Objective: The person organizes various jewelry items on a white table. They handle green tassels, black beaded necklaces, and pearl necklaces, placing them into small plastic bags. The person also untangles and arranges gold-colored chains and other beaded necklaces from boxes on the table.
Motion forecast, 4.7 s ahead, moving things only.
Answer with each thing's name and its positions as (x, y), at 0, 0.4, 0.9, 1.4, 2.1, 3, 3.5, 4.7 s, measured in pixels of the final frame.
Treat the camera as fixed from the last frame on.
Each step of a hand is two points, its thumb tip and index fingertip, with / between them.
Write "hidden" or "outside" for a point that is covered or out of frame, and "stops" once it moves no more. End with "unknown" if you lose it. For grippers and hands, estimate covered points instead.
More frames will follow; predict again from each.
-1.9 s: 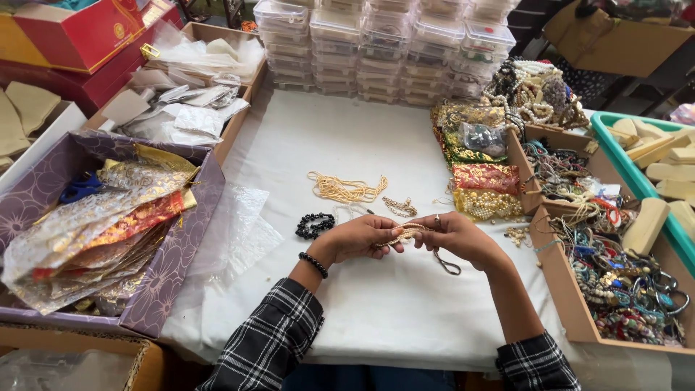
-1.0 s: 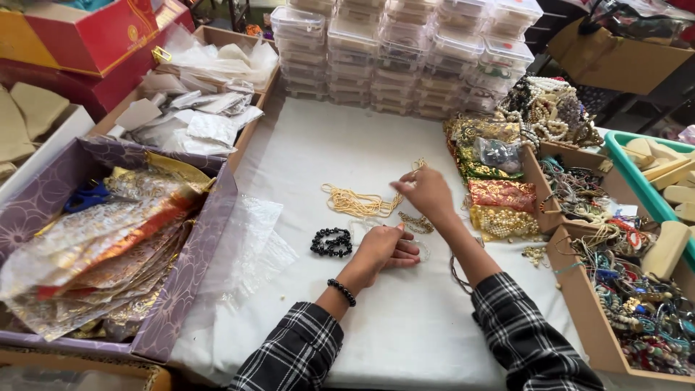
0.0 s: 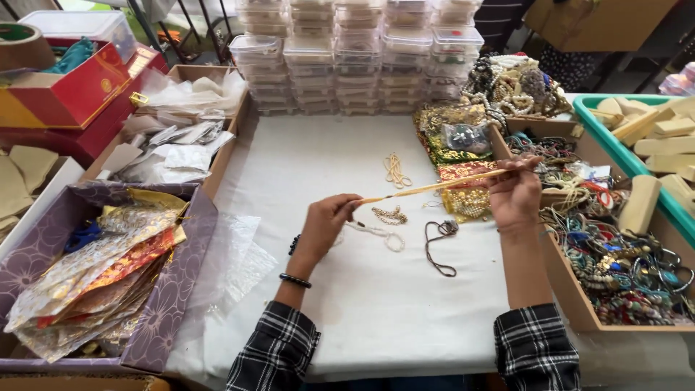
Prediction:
multi-strand golden bead necklace: (434, 187) (423, 186) (424, 183) (430, 216) (413, 216) (386, 236) stops
left hand: (359, 204)/(363, 200) (318, 196)/(318, 187) (298, 191)/(300, 183) (294, 180)/(297, 173) (326, 220)/(323, 217) (370, 230)/(371, 223) (374, 220)/(379, 215) (375, 224)/(376, 226)
right hand: (522, 158)/(528, 160) (559, 161)/(564, 166) (574, 163)/(568, 163) (534, 159)/(536, 161) (468, 168)/(464, 159) (380, 230)/(376, 221) (385, 224)/(383, 218) (381, 229)/(382, 224)

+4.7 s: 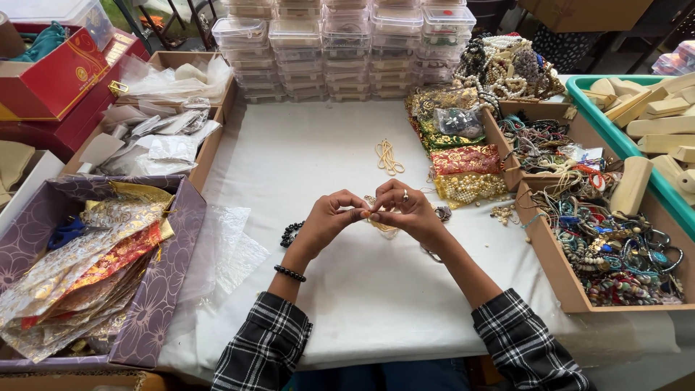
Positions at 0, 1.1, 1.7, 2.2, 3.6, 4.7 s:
multi-strand golden bead necklace: (381, 222) (403, 206) (423, 176) (406, 176) (378, 176) (412, 176)
left hand: (367, 211)/(368, 213) (396, 229)/(402, 240) (371, 203)/(378, 204) (352, 194)/(353, 191) (310, 183)/(326, 189) (364, 206)/(354, 218)
right hand: (374, 216)/(374, 211) (432, 166)/(428, 162) (484, 145)/(487, 139) (468, 148)/(466, 143) (444, 160)/(442, 156) (467, 155)/(468, 148)

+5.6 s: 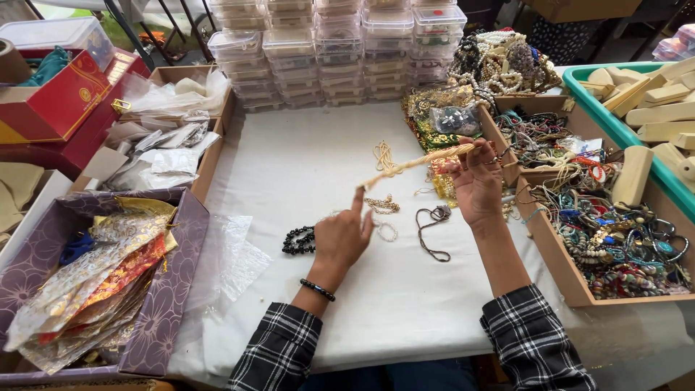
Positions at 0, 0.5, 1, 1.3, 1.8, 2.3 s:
multi-strand golden bead necklace: (418, 162) (408, 173) (428, 178) (397, 164) (397, 195) (387, 217)
left hand: (378, 208)/(368, 198) (335, 196)/(350, 184) (388, 226)/(388, 211) (364, 198)/(336, 159) (348, 183)/(361, 174) (382, 202)/(387, 200)
right hand: (475, 151)/(479, 144) (465, 156)/(466, 149) (478, 152)/(481, 145) (461, 163)/(462, 161) (447, 168)/(445, 165) (396, 206)/(391, 205)

